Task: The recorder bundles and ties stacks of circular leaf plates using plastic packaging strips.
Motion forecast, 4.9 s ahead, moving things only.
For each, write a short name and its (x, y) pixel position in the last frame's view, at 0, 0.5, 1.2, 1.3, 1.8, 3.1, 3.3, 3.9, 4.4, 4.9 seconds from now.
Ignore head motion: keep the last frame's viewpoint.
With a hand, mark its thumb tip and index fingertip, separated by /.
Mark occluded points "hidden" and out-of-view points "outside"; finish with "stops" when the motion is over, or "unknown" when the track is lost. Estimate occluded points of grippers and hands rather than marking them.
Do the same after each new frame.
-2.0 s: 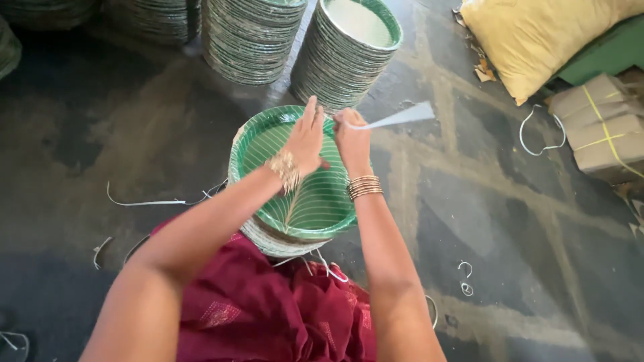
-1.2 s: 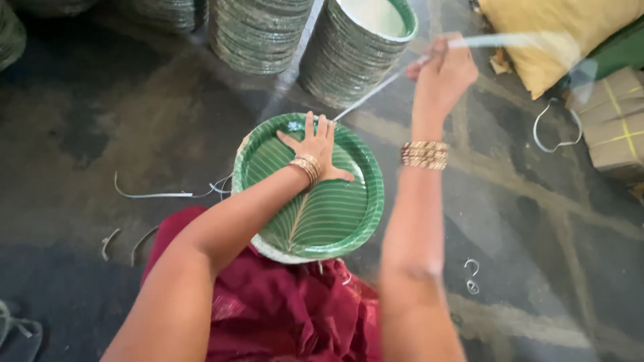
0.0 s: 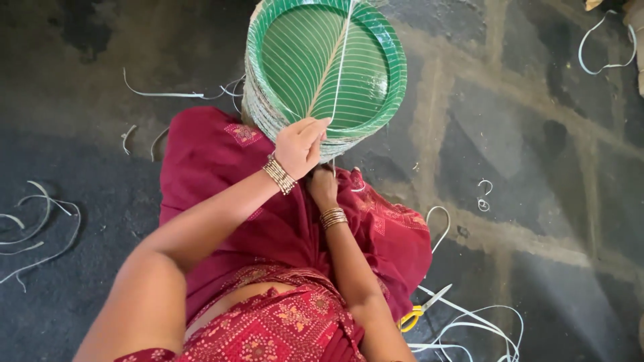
stack of green leaf plates: (324, 76) (324, 76) (324, 76) (324, 76) (324, 76) (342, 49) (344, 47) (338, 85) stops
white plastic packaging strip: (335, 101) (330, 97) (324, 93) (323, 91) (337, 105) (354, 61) (359, 73) (325, 132) (321, 139) (336, 139)
left hand: (315, 133)/(329, 120) (306, 117)/(318, 109) (298, 117)/(313, 107) (298, 117)/(312, 107) (325, 118)/(335, 110) (341, 64)/(355, 55) (345, 81)/(356, 78) (313, 144)/(320, 137) (318, 164)/(320, 167) (316, 160)/(318, 164)
right hand: (312, 175)/(315, 173) (306, 179)/(310, 175) (294, 172)/(296, 175) (291, 185)/(288, 186) (347, 193)/(340, 194) (324, 259)/(329, 264) (304, 257)/(304, 259) (343, 211)/(334, 220) (342, 125)/(334, 123) (328, 167)/(326, 162)

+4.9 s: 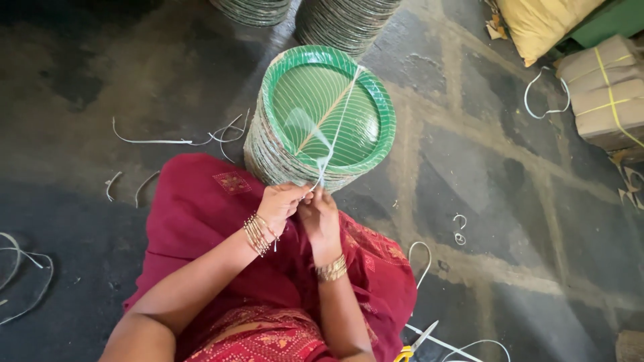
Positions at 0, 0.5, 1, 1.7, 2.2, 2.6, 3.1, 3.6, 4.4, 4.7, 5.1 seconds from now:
stack of green leaf plates: (321, 119) (321, 119) (321, 119) (321, 119) (321, 119) (321, 119) (343, 124) (337, 124) (337, 122) (339, 128) (325, 128)
white plastic packaging strip: (322, 169) (317, 182) (324, 169) (334, 166) (342, 167) (342, 168) (348, 156) (345, 146) (341, 146) (334, 154) (330, 131)
left hand: (304, 189)/(306, 192) (309, 191)/(309, 190) (303, 202)/(301, 202) (308, 217)/(316, 217) (323, 216)/(329, 215) (319, 219)/(325, 219) (325, 207)/(320, 206) (340, 71)/(348, 57) (338, 69)/(345, 67) (353, 152)/(344, 142) (333, 158)/(328, 156)
right hand: (315, 195)/(314, 190) (377, 206)/(360, 212) (373, 109)/(362, 116) (352, 98)/(347, 108) (374, 148)/(391, 134) (350, 184)/(356, 188) (342, 187)/(349, 171) (346, 184)/(354, 162) (349, 186)/(355, 162) (342, 187)/(349, 167) (328, 187)/(338, 168)

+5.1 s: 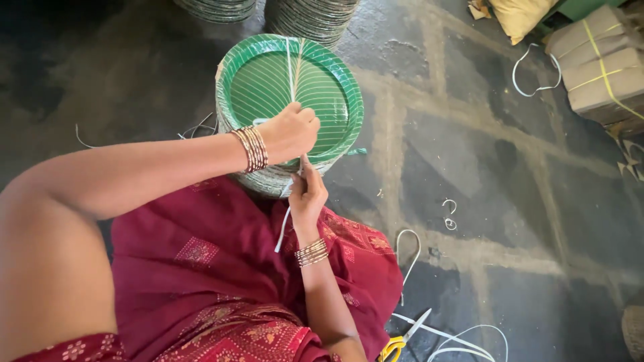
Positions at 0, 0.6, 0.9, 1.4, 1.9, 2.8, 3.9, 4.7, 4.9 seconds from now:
white plastic packaging strip: (293, 116) (290, 146) (283, 151) (282, 156) (281, 146) (280, 161) (290, 164) stops
left hand: (298, 144)/(294, 142) (303, 129)/(298, 143) (291, 115)/(288, 131) (262, 136)/(261, 133) (290, 154)/(296, 144) (269, 152)/(273, 148) (290, 182)/(286, 181) stops
right hand: (297, 175)/(304, 153) (282, 182)/(292, 160) (286, 197)/(282, 193) (279, 212)/(276, 209) (275, 204)/(275, 209) (274, 220)/(273, 217) (291, 123)/(287, 132) (292, 204)/(290, 191) (292, 194)/(288, 179)

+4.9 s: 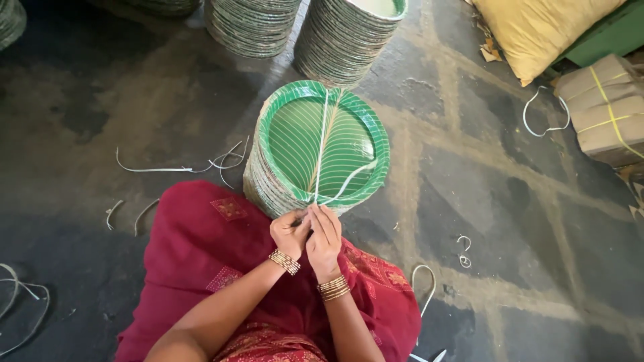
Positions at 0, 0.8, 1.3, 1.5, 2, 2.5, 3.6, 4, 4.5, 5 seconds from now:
white plastic packaging strip: (316, 196) (312, 197) (303, 193) (304, 189) (312, 192) (313, 195) (308, 196) (299, 194) stops
left hand: (310, 214)/(307, 209) (306, 219)/(303, 217) (299, 240)/(296, 236) (294, 205)/(300, 192) (306, 209)/(309, 203) (309, 211)/(300, 230) (300, 201)/(294, 212) (291, 194)/(287, 204) (298, 210)/(288, 205) (290, 207)/(285, 203)
right hand: (317, 225)/(314, 210) (313, 222)/(314, 209) (301, 212)/(303, 207) (303, 211)/(303, 206) (316, 187)/(315, 186) (320, 184)/(312, 178) (326, 214)/(319, 218) (336, 208)/(343, 213) (362, 163)/(355, 165) (357, 162)/(349, 169)

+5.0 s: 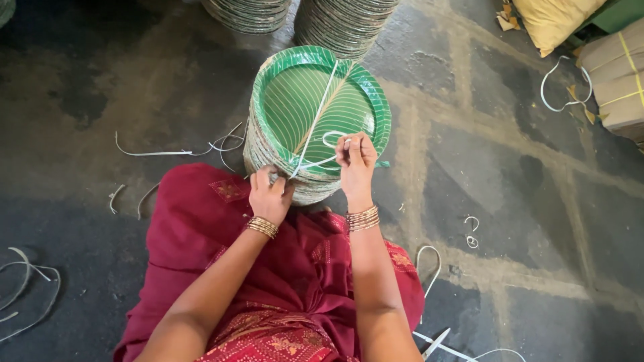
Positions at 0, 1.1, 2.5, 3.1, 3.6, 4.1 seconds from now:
left hand: (290, 184)/(284, 180) (287, 184)/(291, 183) (276, 207)/(284, 197) (287, 198)/(288, 200) (284, 198)/(280, 205) (247, 153)/(249, 155)
right hand: (356, 136)/(349, 144) (351, 140)/(344, 150) (295, 208)/(291, 209) (301, 206)/(293, 189) (294, 206)/(292, 196) (344, 198)/(340, 193)

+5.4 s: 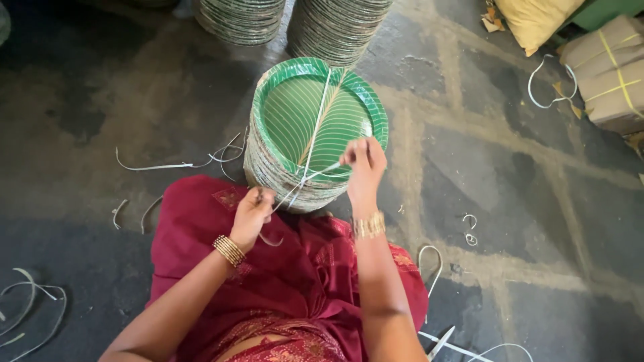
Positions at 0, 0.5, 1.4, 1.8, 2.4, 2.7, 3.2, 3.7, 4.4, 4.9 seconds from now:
stack of green leaf plates: (316, 132) (316, 132) (316, 132) (316, 132) (316, 132) (316, 132) (316, 132) (316, 132) (326, 132) (329, 120)
white plastic packaging strip: (303, 180) (296, 174) (307, 171) (302, 176) (302, 178) (305, 175) (300, 181) (307, 183) (311, 168) (311, 168)
left hand: (267, 188)/(271, 195) (279, 208)/(288, 206) (285, 183)/(285, 182) (286, 206)/(298, 194) (290, 203)/(296, 205) (285, 203)/(289, 199) (286, 201)/(292, 197) (274, 196)/(270, 196) (319, 74)/(326, 61) (315, 70)/(316, 60)
right hand: (357, 140)/(354, 148) (277, 227)/(281, 226) (316, 199)/(318, 189) (304, 211)/(301, 201) (301, 203)/(289, 190) (303, 206)/(296, 194) (311, 203)/(314, 203) (346, 162)/(347, 166) (351, 148)/(370, 129) (363, 141)/(380, 123)

